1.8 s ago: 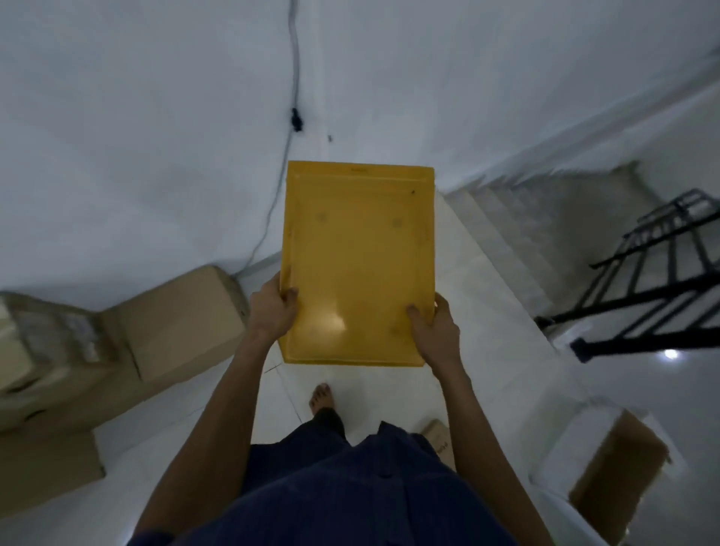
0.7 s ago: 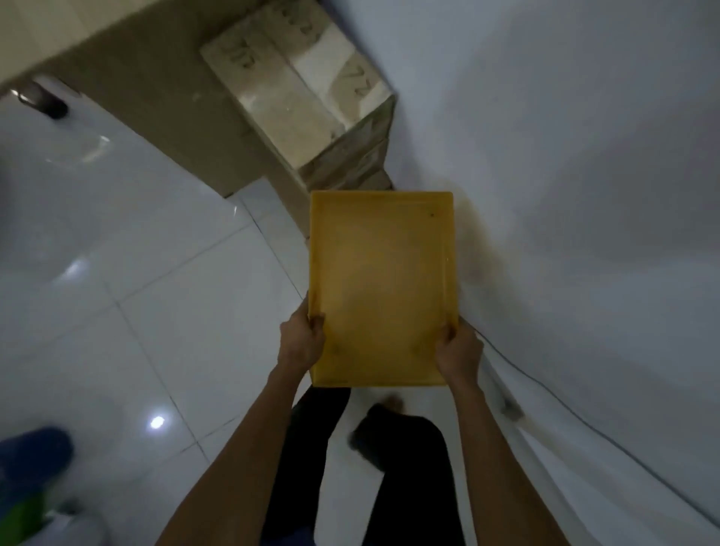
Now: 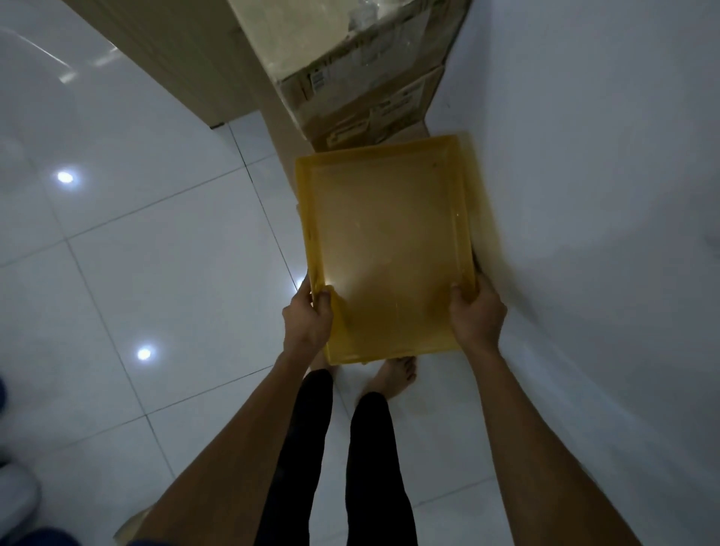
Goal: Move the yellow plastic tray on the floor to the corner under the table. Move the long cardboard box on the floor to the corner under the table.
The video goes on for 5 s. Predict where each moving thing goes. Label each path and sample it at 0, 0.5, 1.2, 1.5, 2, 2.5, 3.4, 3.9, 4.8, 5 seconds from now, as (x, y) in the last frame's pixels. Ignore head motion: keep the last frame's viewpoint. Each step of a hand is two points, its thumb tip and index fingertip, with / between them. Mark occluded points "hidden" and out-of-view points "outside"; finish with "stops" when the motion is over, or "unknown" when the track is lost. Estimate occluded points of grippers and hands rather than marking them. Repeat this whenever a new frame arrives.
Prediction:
yellow plastic tray: (388, 250) (400, 232) (414, 217) stops
left hand: (326, 281)/(315, 270) (349, 289)/(342, 284) (364, 311)/(319, 266) (207, 445)/(203, 326) unknown
right hand: (454, 285)/(465, 276) (405, 315)/(450, 325) (453, 332)/(503, 313) (596, 531)/(685, 480) outside outside outside outside outside outside

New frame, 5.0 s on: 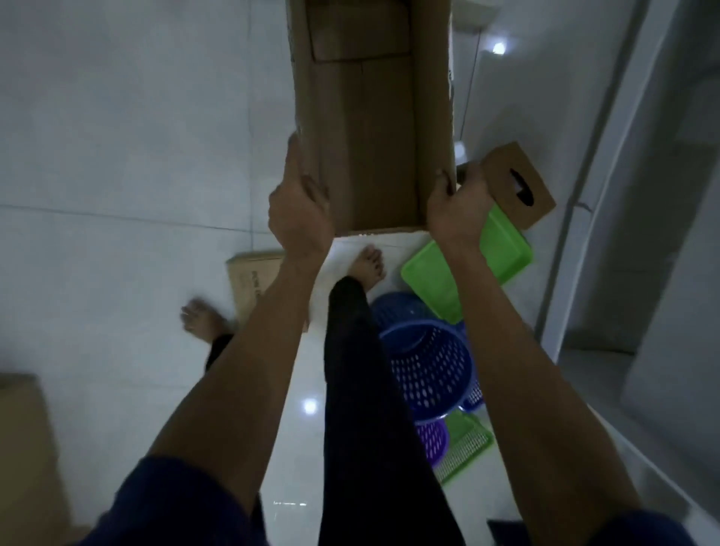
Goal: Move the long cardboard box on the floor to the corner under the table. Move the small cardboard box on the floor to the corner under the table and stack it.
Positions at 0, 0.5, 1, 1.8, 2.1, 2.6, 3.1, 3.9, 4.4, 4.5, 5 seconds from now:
long open white cardboard box: (371, 118) hidden outside outside outside (58, 503) (50, 518) (52, 537) (63, 534) stops
right hand: (445, 176)/(444, 184) outside outside outside outside (12, 486)/outside (36, 504)/(7, 514) (37, 533)/outside outside outside outside

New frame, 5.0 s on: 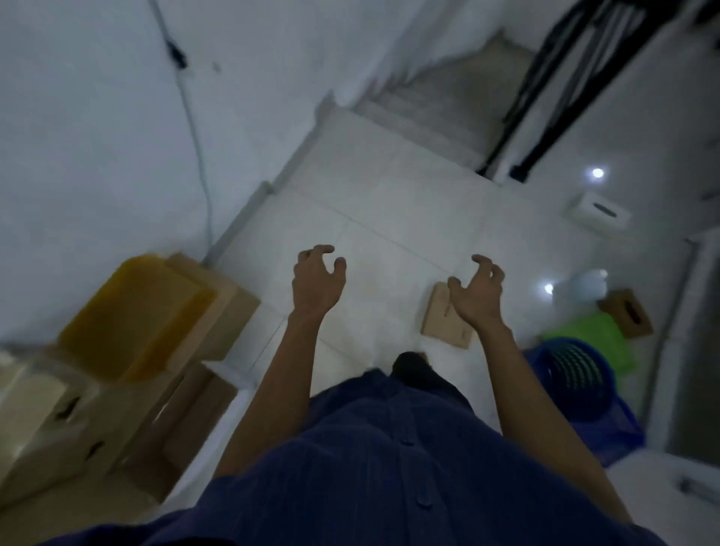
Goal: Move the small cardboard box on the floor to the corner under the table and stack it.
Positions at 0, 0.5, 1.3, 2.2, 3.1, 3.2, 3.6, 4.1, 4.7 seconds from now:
small flat PON ONU cardboard box: (448, 316) (448, 316) (455, 312) (468, 194) (5, 375) outside outside outside outside
left hand: (341, 259)/(334, 250) (500, 254)/(490, 247) (442, 309)/(427, 298) (435, 206)/(416, 190) outside outside outside (16, 413)/outside (4, 410)/outside
right hand: (454, 280)/(473, 260) (568, 326)/(584, 320) (463, 320)/(476, 322) (505, 205)/(511, 185) (86, 354)/(99, 297) (57, 363)/(61, 306) (10, 373)/(8, 335) (17, 375)/outside (6, 389)/outside

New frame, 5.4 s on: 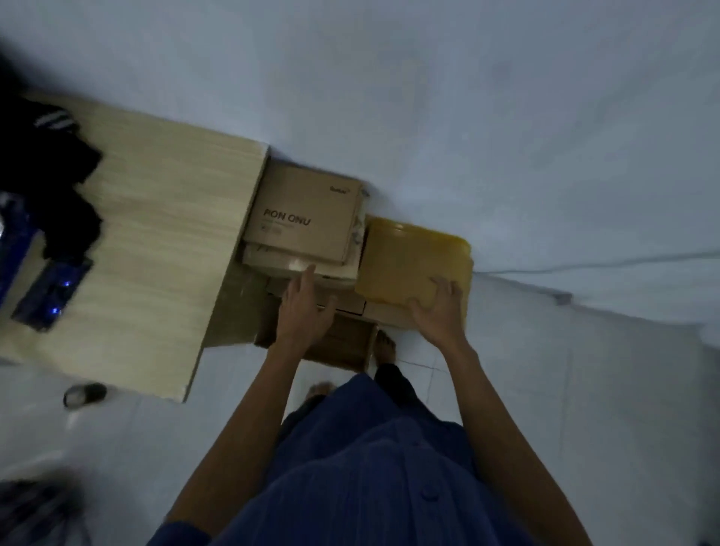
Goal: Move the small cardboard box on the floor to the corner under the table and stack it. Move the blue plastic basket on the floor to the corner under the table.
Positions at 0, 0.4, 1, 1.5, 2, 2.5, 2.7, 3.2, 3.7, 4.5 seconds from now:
left hand: (335, 299)/(311, 266) (374, 366)/(371, 334) outside outside outside outside outside outside outside outside
right hand: (410, 295)/(434, 274) (482, 456)/(514, 446) outside outside outside outside outside outside outside outside

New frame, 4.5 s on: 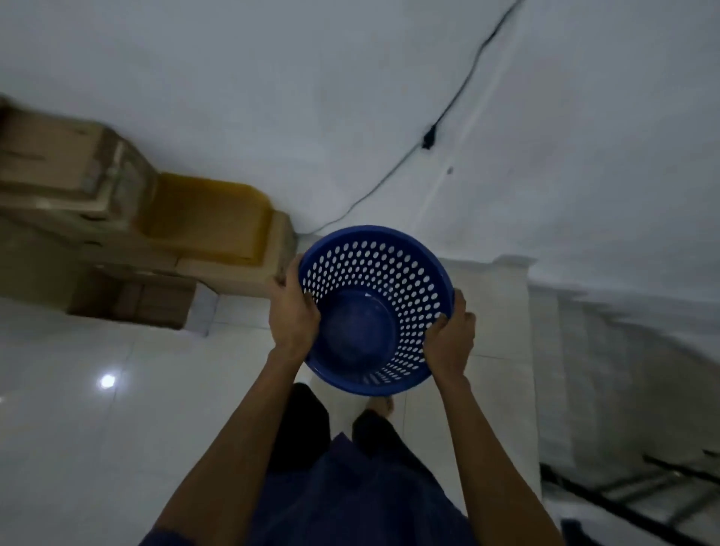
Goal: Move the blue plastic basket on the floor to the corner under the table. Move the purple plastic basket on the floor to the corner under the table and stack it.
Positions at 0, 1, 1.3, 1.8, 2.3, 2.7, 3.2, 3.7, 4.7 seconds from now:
large dark blue round basket: (374, 310) (337, 264) (335, 265) (319, 255) stops
left hand: (314, 290)/(300, 255) (316, 267)/(297, 256) (334, 281)/(318, 268) (317, 272)/(306, 268) (311, 270)/(307, 262) (350, 291)/(346, 274) (408, 502)/(422, 480) outside outside
right hand: (447, 314)/(458, 290) (366, 253)/(368, 240) (351, 274)/(364, 258) (337, 266)/(345, 249) (366, 272)/(377, 255) (440, 352)/(458, 337) outside outside outside

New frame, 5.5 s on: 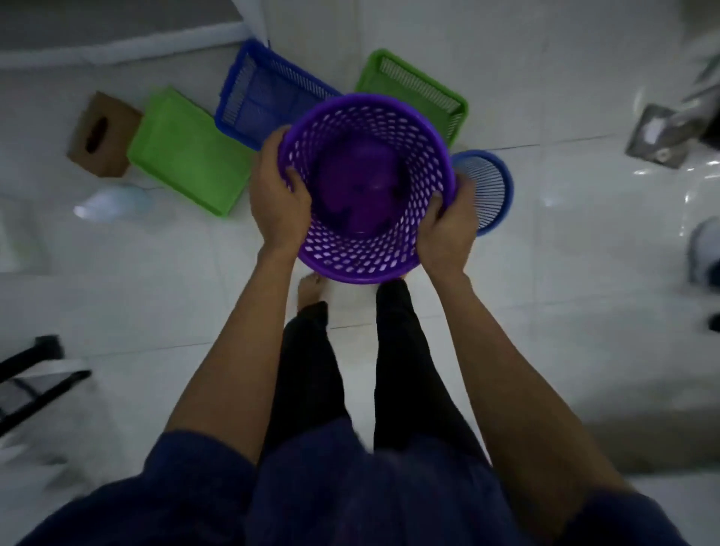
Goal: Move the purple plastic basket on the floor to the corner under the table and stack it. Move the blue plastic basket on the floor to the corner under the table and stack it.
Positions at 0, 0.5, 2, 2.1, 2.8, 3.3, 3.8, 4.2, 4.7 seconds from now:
purple round basket: (366, 188) (430, 468) outside outside outside outside outside outside hidden
left hand: (292, 174)/(286, 135) (351, 390)/(411, 350) outside outside outside outside outside outside (427, 438)/(425, 373)
right hand: (443, 195)/(453, 174) outside/(548, 545) outside outside outside outside outside outside (558, 494)/(598, 468)

